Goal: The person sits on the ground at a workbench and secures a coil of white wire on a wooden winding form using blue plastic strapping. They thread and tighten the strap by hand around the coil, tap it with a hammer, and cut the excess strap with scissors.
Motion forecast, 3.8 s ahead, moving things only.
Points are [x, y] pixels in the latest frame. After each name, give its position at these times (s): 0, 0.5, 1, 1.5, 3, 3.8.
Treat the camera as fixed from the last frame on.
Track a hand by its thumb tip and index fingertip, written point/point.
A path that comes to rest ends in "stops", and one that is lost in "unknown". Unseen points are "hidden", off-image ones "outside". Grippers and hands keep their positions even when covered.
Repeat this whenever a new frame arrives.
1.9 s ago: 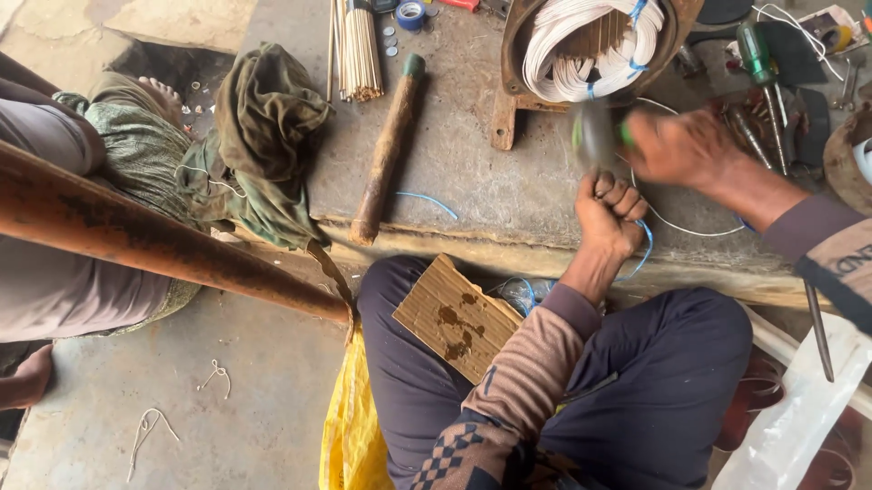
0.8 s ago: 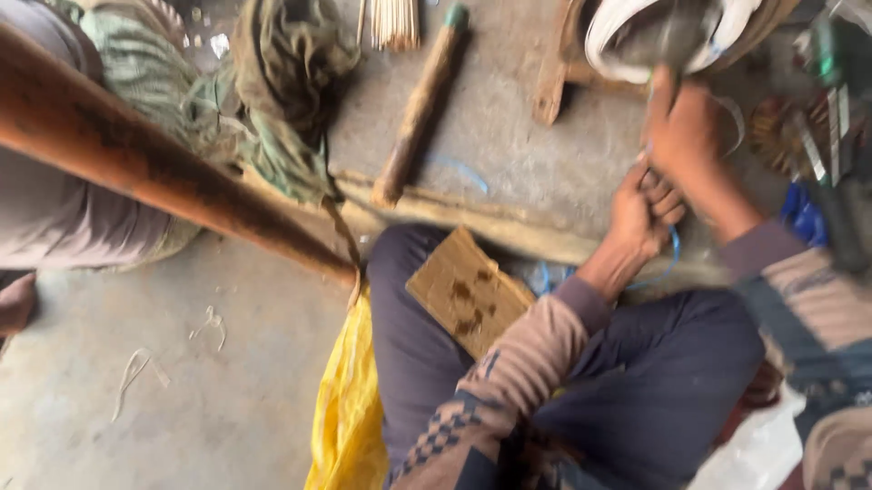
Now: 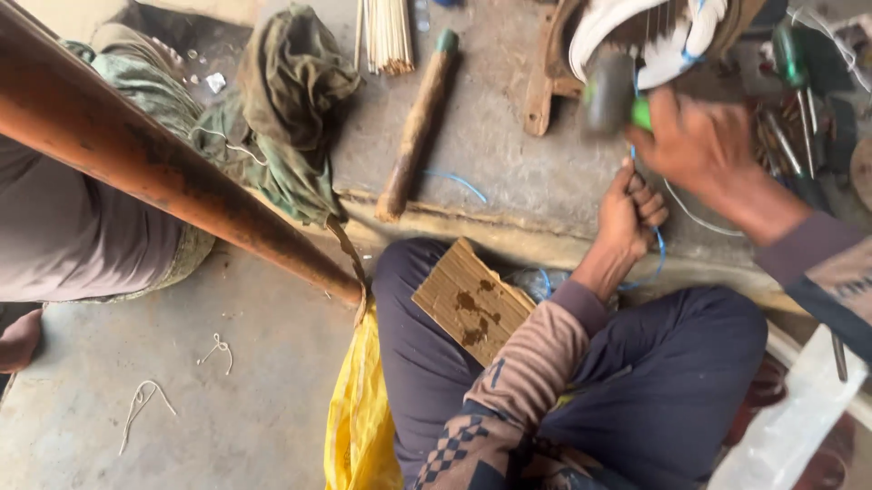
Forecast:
small hammer with green handle: [627, 106] [722, 158] [729, 189] stops
long blue plastic strap: [658, 238] [638, 236] [619, 179] [619, 193] [613, 126] [608, 137]
left hand: [625, 158]/[621, 195] [625, 155]/[625, 189] [625, 171]/[620, 194] [622, 86]/[611, 89] [605, 123]/[610, 132] [604, 137]/[614, 143]
right hand: [638, 120]/[686, 96] [714, 173]/[754, 177] [631, 107]/[614, 124] [626, 102]/[607, 120] [622, 121]/[613, 146] [634, 96]/[630, 108]

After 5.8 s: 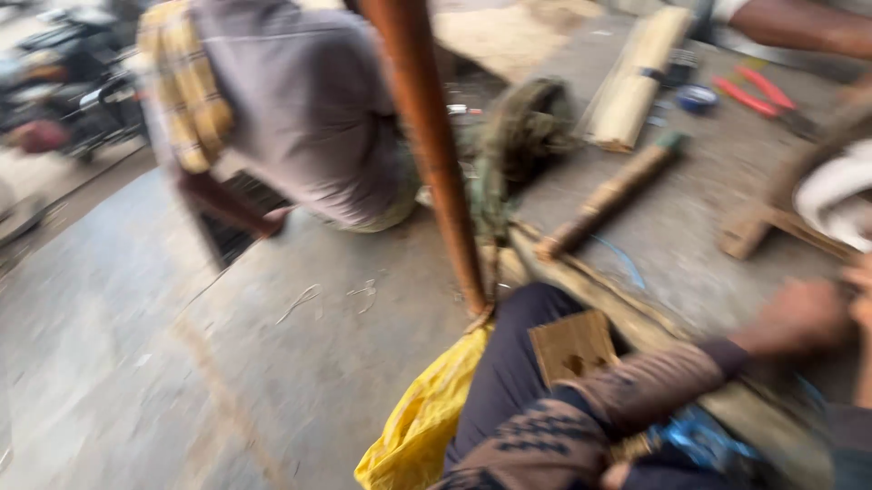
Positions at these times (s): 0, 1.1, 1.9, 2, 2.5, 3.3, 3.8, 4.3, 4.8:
long blue plastic strap: hidden [797, 435] [780, 372] [791, 371] [813, 400] [762, 325] [778, 328] [785, 359] [755, 353]
left hand: [834, 322]/[837, 287] outside/[841, 245] [851, 264]/[825, 247] [852, 262]/[823, 246] [869, 256]/[845, 241] outside/[869, 231] outside outside [858, 255]/[845, 236]

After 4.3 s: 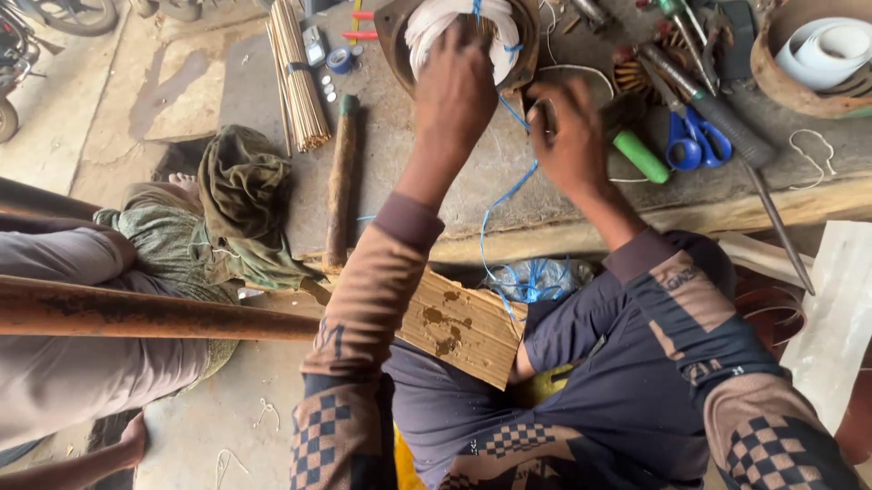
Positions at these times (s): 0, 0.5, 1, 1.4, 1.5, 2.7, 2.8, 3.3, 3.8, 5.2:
long blue plastic strap: [507, 195] [499, 202] [501, 201] [507, 195] [507, 195] [549, 155] [551, 150] [506, 185] [488, 175] [507, 171]
left hand: [484, 68]/[478, 55] [488, 91]/[472, 85] [494, 93]/[503, 113] [499, 99]/[500, 103] [501, 98]/[503, 100] [475, 89]/[506, 96] [480, 91]/[506, 95] [507, 110]/[495, 96] [496, 114]/[493, 105] [480, 80]/[475, 62]
right hand: [533, 114]/[539, 89] [492, 148]/[499, 126] [508, 146]/[500, 125] [521, 97]/[517, 95] [525, 84]/[520, 85] [480, 166]/[472, 151] [487, 150]/[483, 141] [509, 90]/[518, 89] [503, 93]/[495, 105] [496, 109]/[488, 101]

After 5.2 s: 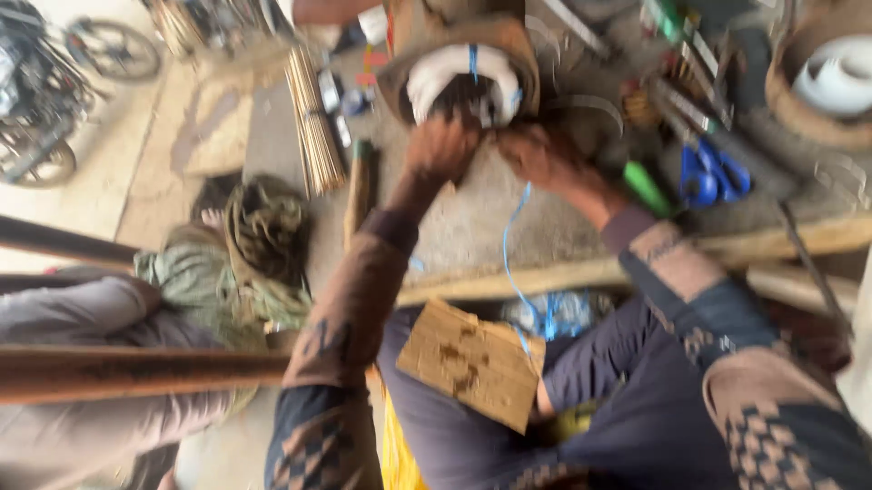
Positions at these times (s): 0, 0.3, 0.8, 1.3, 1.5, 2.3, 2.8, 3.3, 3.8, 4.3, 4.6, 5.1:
blue-handled scissors: [698, 147] [698, 147] [698, 147] [700, 145] [701, 145] [733, 136] [636, 187] [584, 148] [559, 116] [545, 119] [546, 121] [775, 137]
long blue plastic strap: [518, 208] [522, 210] [534, 211] [589, 216] [598, 209] [550, 217] [565, 214] [569, 220] [575, 219] [574, 217] [579, 220] [557, 282]
left hand: [486, 122]/[479, 106] [498, 127]/[478, 124] [493, 131]/[475, 139] [465, 149]/[470, 153] [465, 143]/[489, 149] [504, 116]/[520, 122] [516, 140]/[520, 136] [525, 145]/[532, 134] [527, 142]/[531, 129] [528, 143]/[533, 129] [532, 145]/[537, 132] [511, 218]/[522, 213]
right hand: [503, 148]/[495, 140] [495, 147]/[512, 135] [512, 134]/[530, 149] [655, 156]/[649, 135] [718, 173]/[729, 151] [726, 181]/[725, 185] [636, 230]/[673, 216] [593, 183]/[634, 151] [579, 139]/[617, 93] [570, 146]/[632, 99] [572, 147]/[623, 103] [763, 174]/[796, 167]

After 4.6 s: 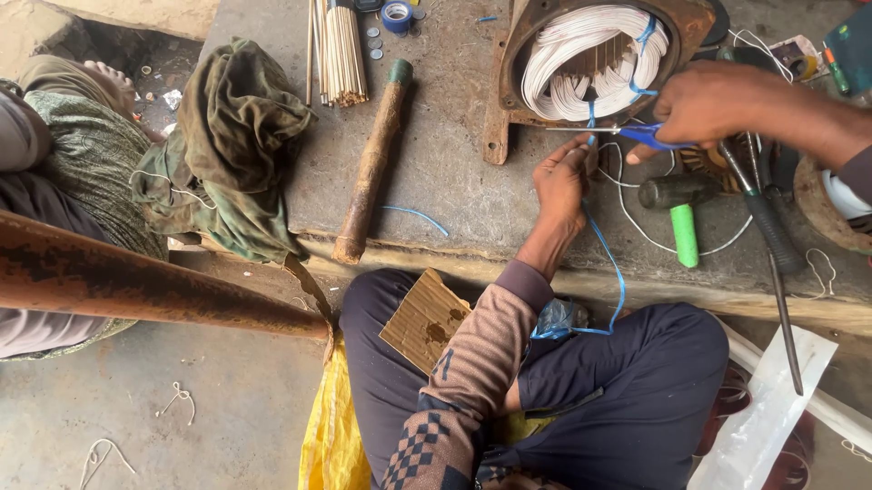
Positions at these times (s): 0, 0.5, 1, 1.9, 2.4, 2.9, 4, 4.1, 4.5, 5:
blue-handled scissors: [621, 131] [770, 221] [753, 245] stops
long blue plastic strap: [599, 237] [576, 291] [586, 291] [585, 309] [581, 222] [578, 220] [576, 210] [585, 218] [578, 209] [542, 205]
left hand: [585, 148]/[592, 137] [550, 215]/[562, 213] [591, 275]/[595, 264] [561, 252]/[559, 243] [564, 149]/[530, 104] [556, 147]/[540, 110] [539, 135]/[536, 107] [539, 135]/[534, 106] [551, 140]/[546, 113] [541, 153]/[542, 146]
right hand: [633, 166]/[692, 143] [748, 247]/[766, 249] [583, 306]/[581, 283] [581, 286]/[571, 276] [584, 116]/[583, 105] [588, 115]/[590, 112] [551, 162]/[563, 95] [554, 156]/[564, 94] [558, 125]/[557, 115] [549, 176]/[542, 180]

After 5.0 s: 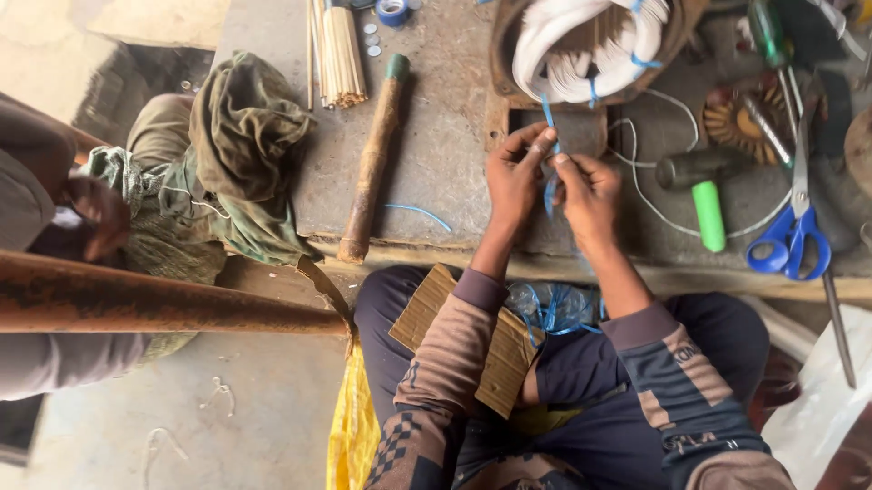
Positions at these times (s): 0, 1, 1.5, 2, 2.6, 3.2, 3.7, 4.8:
long blue plastic strap: [552, 191] [526, 225] [534, 225] [563, 240] [535, 246] [496, 276] [486, 245] [519, 288]
left hand: [546, 136]/[548, 129] [524, 106]/[525, 110] [538, 110]/[535, 118] unknown
right hand: [557, 160]/[551, 164] [533, 186]/[532, 190] [548, 188]/[547, 199] [578, 177]/[582, 195] [552, 191]/[553, 197] [530, 205]/[528, 208] [529, 204]/[527, 204] [766, 263]/[813, 250]

